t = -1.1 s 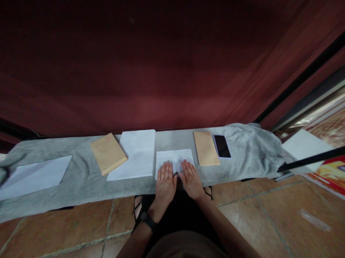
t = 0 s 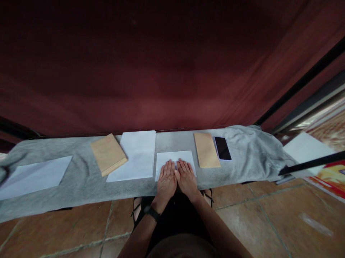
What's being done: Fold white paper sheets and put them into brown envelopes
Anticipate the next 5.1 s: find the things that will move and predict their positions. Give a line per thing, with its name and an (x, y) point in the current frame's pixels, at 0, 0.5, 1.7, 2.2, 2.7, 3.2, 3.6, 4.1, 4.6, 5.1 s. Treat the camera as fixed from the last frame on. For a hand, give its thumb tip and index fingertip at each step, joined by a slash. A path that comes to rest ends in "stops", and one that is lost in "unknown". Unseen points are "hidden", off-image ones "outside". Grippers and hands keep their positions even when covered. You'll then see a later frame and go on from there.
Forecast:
left hand: (172, 175)/(174, 164) (172, 173)/(168, 163) (170, 171)/(166, 161) (174, 166)/(174, 157) (170, 164)/(166, 155) (168, 164)/(163, 155) (167, 163)/(162, 155) (167, 163)/(161, 155) (173, 164)/(171, 155) (172, 163)/(169, 154)
right hand: (176, 172)/(176, 163) (179, 172)/(183, 161) (183, 169)/(186, 159) (176, 165)/(176, 157) (180, 163)/(182, 154) (183, 162)/(187, 154) (184, 162)/(188, 154) (184, 162)/(188, 154) (179, 162)/(180, 154) (178, 160)/(179, 153)

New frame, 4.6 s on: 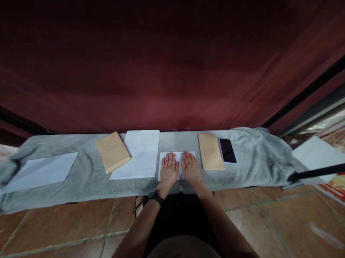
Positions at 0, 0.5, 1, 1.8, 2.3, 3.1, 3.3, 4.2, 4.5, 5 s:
left hand: (176, 164)/(174, 155) (175, 163)/(173, 154) (169, 165)/(165, 157) (177, 182)/(175, 170) (181, 180)/(179, 166) (167, 167)/(167, 168) (169, 172)/(165, 172) (168, 175)/(167, 167) (168, 175)/(167, 168) (167, 174)/(160, 165)
right hand: (182, 163)/(184, 154) (181, 161)/(183, 153) (187, 163)/(190, 154) (194, 164)/(195, 162) (186, 162)/(186, 165) (192, 168)/(192, 162) (196, 166)/(199, 157) (176, 175)/(176, 164) (183, 173)/(186, 161) (183, 169)/(186, 159)

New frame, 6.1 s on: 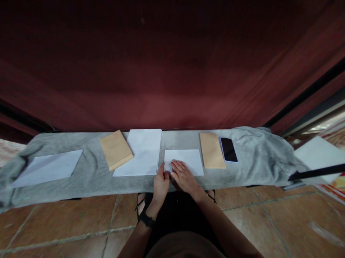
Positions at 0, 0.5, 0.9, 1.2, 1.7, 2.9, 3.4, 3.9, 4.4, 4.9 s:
left hand: (165, 173)/(165, 164) (185, 176)/(182, 164) (184, 176)/(178, 164) (181, 175)/(173, 164) (175, 174)/(168, 164) (178, 161)/(179, 153) (176, 160)/(169, 152) (174, 160)/(167, 152) (180, 164)/(179, 155) (181, 164)/(182, 155)
right hand: (173, 174)/(171, 165) (183, 172)/(181, 162) (185, 171)/(185, 161) (188, 172)/(190, 161) (190, 175)/(194, 163) (183, 160)/(184, 153) (186, 160)/(193, 152) (187, 160)/(195, 152) (186, 163)/(187, 154) (184, 162)/(184, 154)

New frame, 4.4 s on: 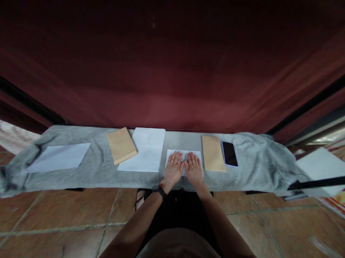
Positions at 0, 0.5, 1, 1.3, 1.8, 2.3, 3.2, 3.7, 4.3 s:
left hand: (181, 164)/(181, 155) (182, 164)/(184, 156) (181, 163)/(178, 153) (179, 164)/(177, 155) (179, 164)/(177, 155) (173, 164)/(170, 155) (169, 168)/(165, 165) (176, 178)/(172, 174) (170, 169)/(168, 162)
right hand: (187, 163)/(188, 155) (185, 162)/(186, 155) (187, 160)/(191, 153) (188, 162)/(193, 154) (190, 169)/(195, 159) (190, 178)/(196, 167) (189, 180)/(190, 168) (188, 177)/(182, 168) (196, 175)/(192, 175)

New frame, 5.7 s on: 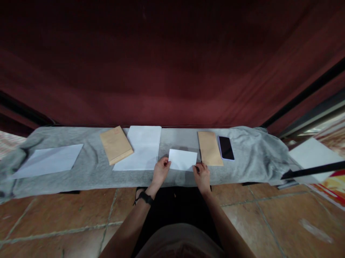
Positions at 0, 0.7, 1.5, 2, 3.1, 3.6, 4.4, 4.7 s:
left hand: (171, 163)/(171, 164) (172, 164)/(170, 155) (169, 163)/(170, 155) (169, 163)/(172, 158) (170, 164)/(172, 160) (171, 164)/(172, 160) (188, 178)/(183, 164) (184, 176)/(177, 163)
right hand: (194, 166)/(194, 167) (194, 168)/(195, 164) (194, 168)/(195, 163) (180, 176)/(179, 166) (187, 176)/(189, 165) (188, 176)/(191, 165) stops

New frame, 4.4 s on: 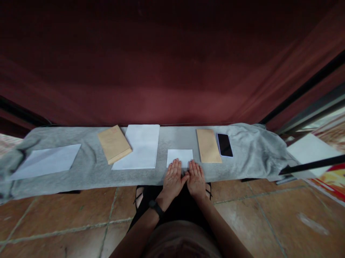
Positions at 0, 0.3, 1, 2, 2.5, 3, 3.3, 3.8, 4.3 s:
left hand: (187, 176)/(182, 162) (183, 174)/(176, 161) (179, 172)/(169, 161) (177, 172)/(167, 162) (177, 171)/(167, 161) (179, 171)/(179, 159) (181, 169)/(183, 158) (179, 168)/(179, 156) (178, 166)/(172, 156)
right hand: (189, 174)/(190, 163) (188, 173)/(190, 163) (188, 173)/(191, 163) (188, 173)/(191, 163) (188, 173)/(191, 163) (185, 172)/(186, 161) (183, 168)/(182, 159) (183, 167)/(185, 158) unknown

